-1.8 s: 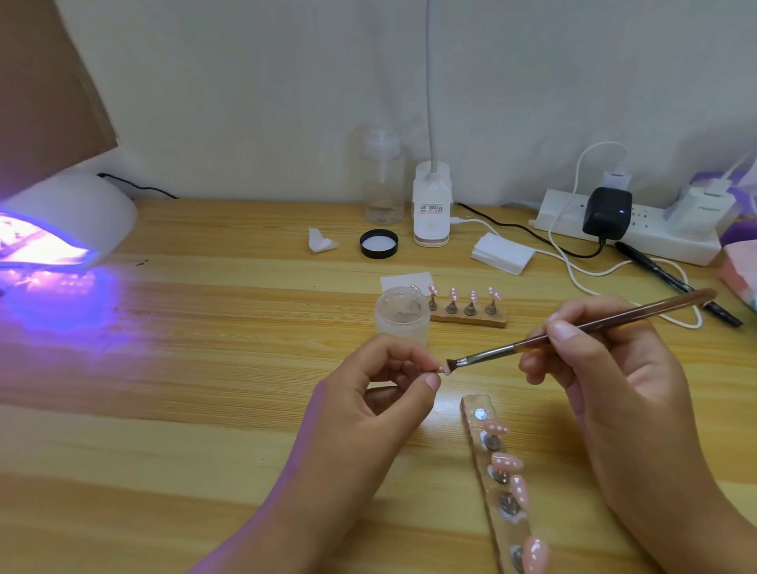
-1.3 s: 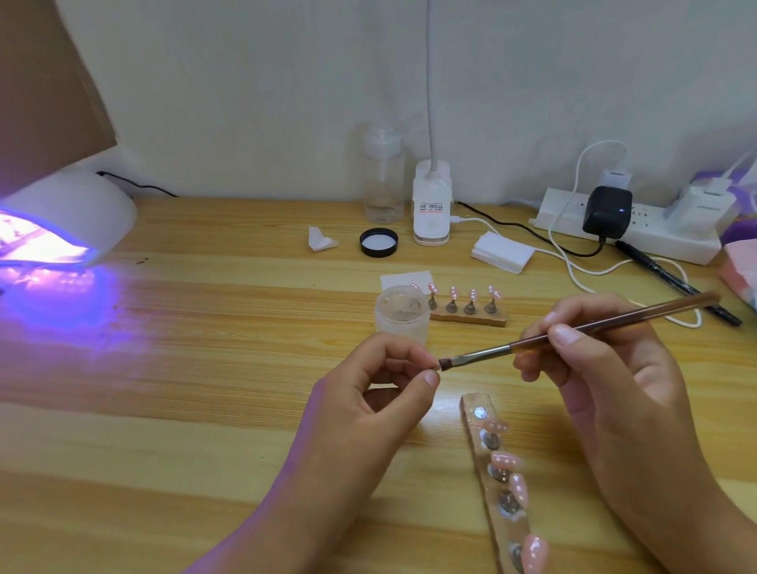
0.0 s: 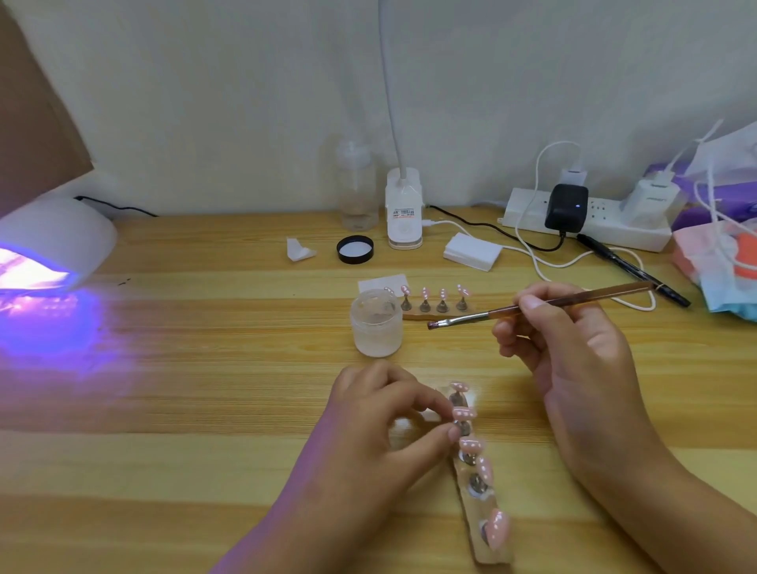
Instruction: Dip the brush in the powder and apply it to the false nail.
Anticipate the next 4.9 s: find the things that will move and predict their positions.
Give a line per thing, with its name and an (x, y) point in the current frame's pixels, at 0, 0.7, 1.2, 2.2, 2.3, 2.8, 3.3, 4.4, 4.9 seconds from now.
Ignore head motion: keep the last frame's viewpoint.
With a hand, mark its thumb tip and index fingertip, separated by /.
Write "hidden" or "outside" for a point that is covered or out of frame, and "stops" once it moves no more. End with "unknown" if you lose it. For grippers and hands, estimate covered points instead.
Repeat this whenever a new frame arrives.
brown-handled nail brush: (541, 305) (551, 303) (537, 313) (547, 311) (547, 315) (540, 327) (541, 313) (542, 313) (528, 316)
pink false nail on metal stand: (464, 418) (396, 339) (411, 352) (406, 351) (408, 350) (415, 355) (415, 358) (405, 348) (407, 349)
left hand: (470, 437)/(466, 413) (420, 355)/(417, 340) (422, 370)/(425, 359) (413, 362)/(417, 352) (414, 364)/(415, 356) (417, 370)/(414, 365) (420, 368)/(421, 358) (413, 370)/(410, 366) (417, 370)/(411, 372)
right hand: (518, 299)/(518, 295) (539, 297)/(531, 298) (503, 322)/(504, 321) (516, 311)/(508, 309) (526, 321)/(511, 315) (516, 337)/(505, 334) (522, 311)/(505, 316) (522, 314)/(505, 314) (501, 316)/(484, 314)

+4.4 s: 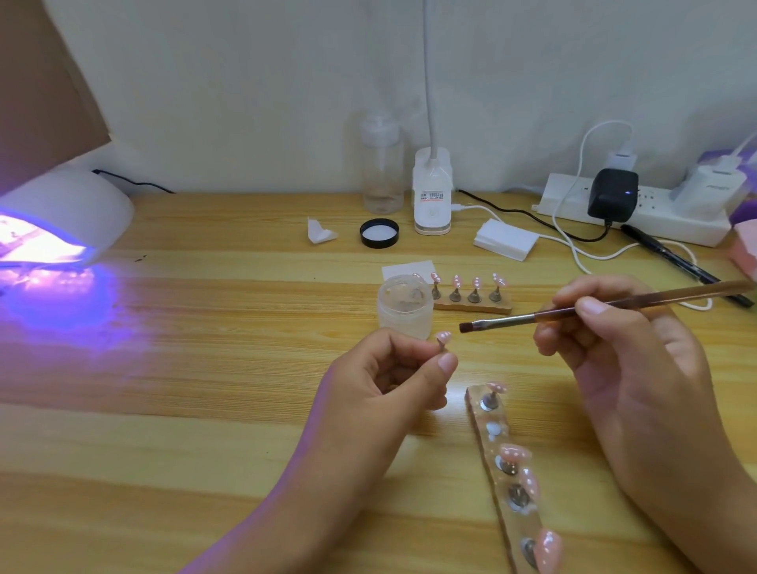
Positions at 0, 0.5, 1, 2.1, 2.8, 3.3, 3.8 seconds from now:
brown-handled nail brush: (606, 307) (589, 309) (602, 322) (600, 310) (610, 300) (593, 310) (599, 313)
pink false nail on metal stand: (444, 340) (445, 341) (449, 347) (441, 342) (450, 357) (500, 417) (503, 416)
left hand: (452, 364)/(447, 360) (456, 365)/(448, 366) (456, 364)/(449, 364) (451, 362)/(447, 358) (465, 370)/(456, 354) (517, 428)/(513, 411) (522, 475)/(517, 468)
right hand: (578, 307)/(564, 306) (554, 309)/(537, 306) (566, 328)/(553, 321) (566, 314)/(553, 316) (576, 296)/(565, 297) (571, 293)/(565, 294) (583, 294)/(549, 274)

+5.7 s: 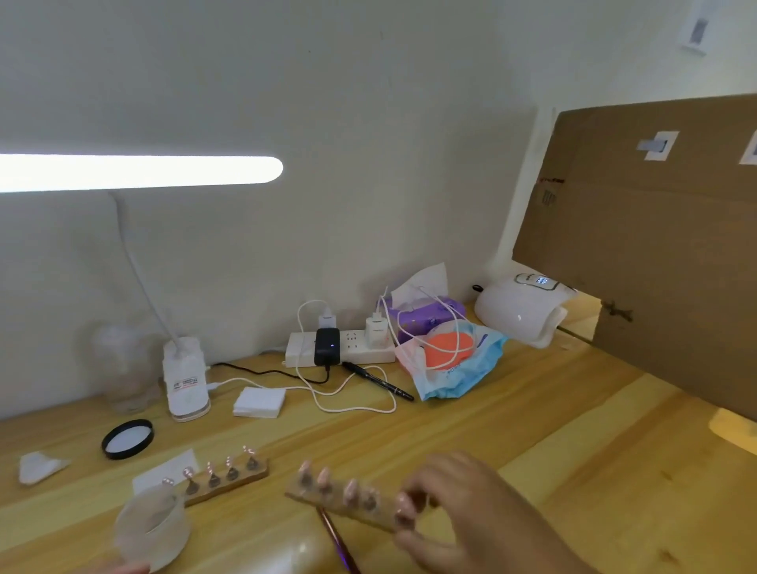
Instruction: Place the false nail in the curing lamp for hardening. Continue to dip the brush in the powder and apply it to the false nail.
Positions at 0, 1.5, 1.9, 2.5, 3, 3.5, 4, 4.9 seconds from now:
brown-handled nail brush: (343, 550) (343, 550) (343, 550) (343, 550) (343, 550) (343, 550) (346, 530) (337, 409)
cardboard strip of false nails: (219, 484) (219, 484) (219, 484) (219, 484) (256, 453) outside outside outside
pink false nail on metal stand: (169, 485) (169, 485) (169, 485) (169, 485) (211, 443) outside outside (116, 536)
pink false nail on metal stand: (190, 479) (190, 479) (190, 479) (190, 479) (240, 436) outside outside outside

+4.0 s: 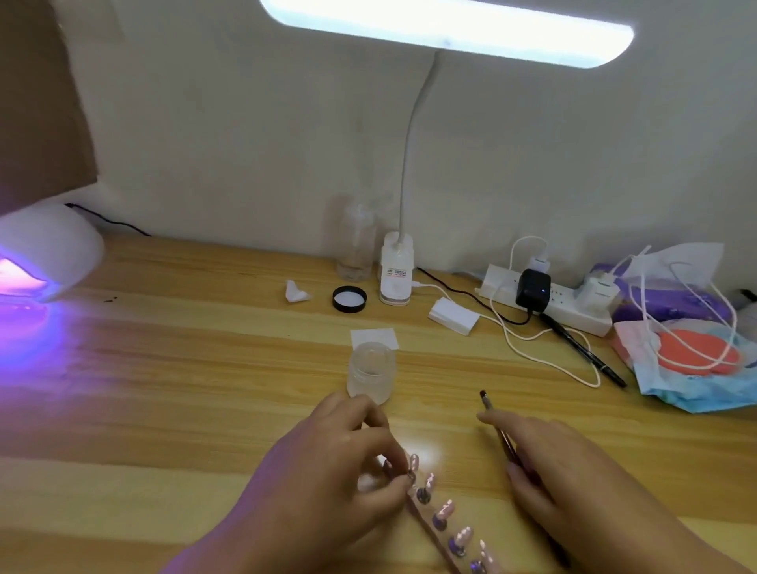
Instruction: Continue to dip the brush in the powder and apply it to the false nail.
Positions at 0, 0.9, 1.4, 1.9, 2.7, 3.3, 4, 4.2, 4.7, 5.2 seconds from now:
brown-handled nail brush: (524, 473) (559, 357) (547, 410) (512, 421) (506, 415) (536, 401) (534, 424) (547, 411) (554, 397) (540, 398)
cardboard strip of false nails: (439, 527) (455, 507) stops
small translucent jar: (371, 373) (371, 373) (376, 369) (417, 389) (422, 393) (406, 384) (407, 381) stops
pink false nail on metal stand: (412, 466) (378, 369) (346, 358) (387, 384) (393, 388) (373, 373) (375, 372) (375, 368) (417, 398) (428, 406)
left hand: (418, 487)/(413, 459) (401, 383)/(383, 371) (355, 367)/(360, 369) (384, 381)/(391, 390) (390, 398)/(393, 397) (375, 389)/(380, 384) (376, 386)/(388, 383) (380, 385)/(392, 381) (421, 421)/(418, 409) (420, 423)/(426, 416)
right hand: (490, 444)/(466, 386) (559, 368)/(527, 350) (546, 408)/(517, 388) (488, 412)/(473, 394) (504, 416)/(466, 390) (536, 404)/(505, 387) (511, 416)/(490, 410) (538, 406)/(512, 399) (539, 399)/(531, 396) (557, 408)/(511, 386)

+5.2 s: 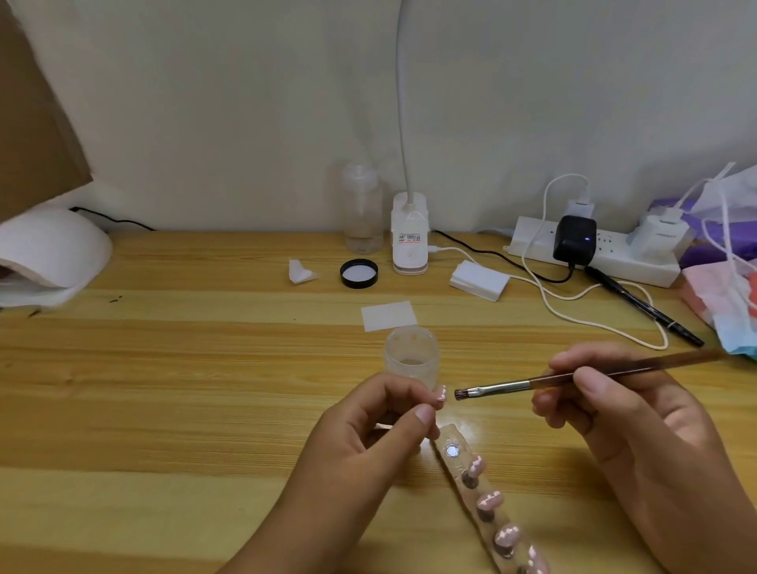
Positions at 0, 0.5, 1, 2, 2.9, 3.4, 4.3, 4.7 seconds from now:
brown-handled nail brush: (589, 374) (593, 370) (579, 381) (594, 380) (600, 387) (618, 383) (611, 402) (613, 417)
pink false nail on metal stand: (440, 395) (445, 411) (445, 417) (454, 418) (454, 431) (452, 410) (449, 414) (450, 416)
left hand: (429, 418)/(440, 406) (452, 441)/(455, 419) (444, 438)/(454, 427) (448, 443)/(454, 428) (447, 448)/(453, 434) (446, 427)/(455, 414) (446, 432)/(453, 424) (445, 434)/(446, 425)
right hand: (612, 395)/(547, 364) (618, 382)/(559, 363) (557, 383)/(536, 380) (548, 382)/(552, 388) (585, 400)/(555, 389) (597, 383)/(573, 376) (591, 406)/(563, 384) (580, 425)/(557, 416)

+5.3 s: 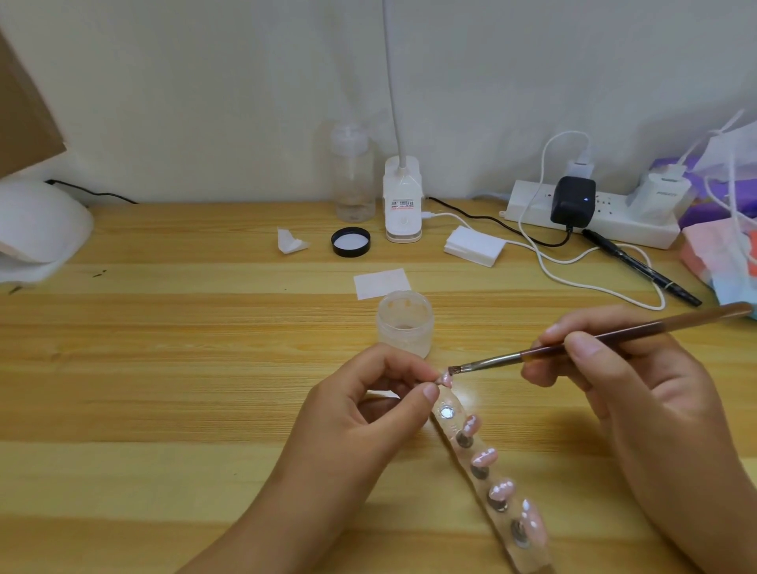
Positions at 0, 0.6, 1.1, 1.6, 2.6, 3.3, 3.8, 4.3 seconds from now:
brown-handled nail brush: (600, 340) (603, 349) (591, 357) (600, 342) (599, 340) (607, 335) (602, 332) (624, 325)
cardboard strip of false nails: (483, 476) (483, 476) (483, 476) (483, 476) (483, 476) (486, 481) (506, 477) (503, 481)
pink false nail on metal stand: (445, 379) (444, 380) (443, 379) (440, 372) (440, 378) (450, 403) (476, 391) (475, 397)
pink false nail on metal stand: (468, 430) (468, 430) (468, 430) (468, 430) (468, 430) (470, 430) (491, 420) (458, 395)
left hand: (440, 396)/(443, 385) (444, 397)/(441, 388) (440, 398)/(443, 385) (441, 392)/(447, 381) (449, 399)/(452, 379) (457, 435)/(444, 431) (501, 445)/(495, 424) (476, 413)/(467, 404)
right hand: (584, 341)/(551, 340) (588, 348)/(545, 349) (567, 361)/(543, 361) (601, 336)/(558, 328) (604, 338)/(557, 334) (598, 333)/(561, 332) (581, 330)/(560, 331) (604, 325)/(577, 322)

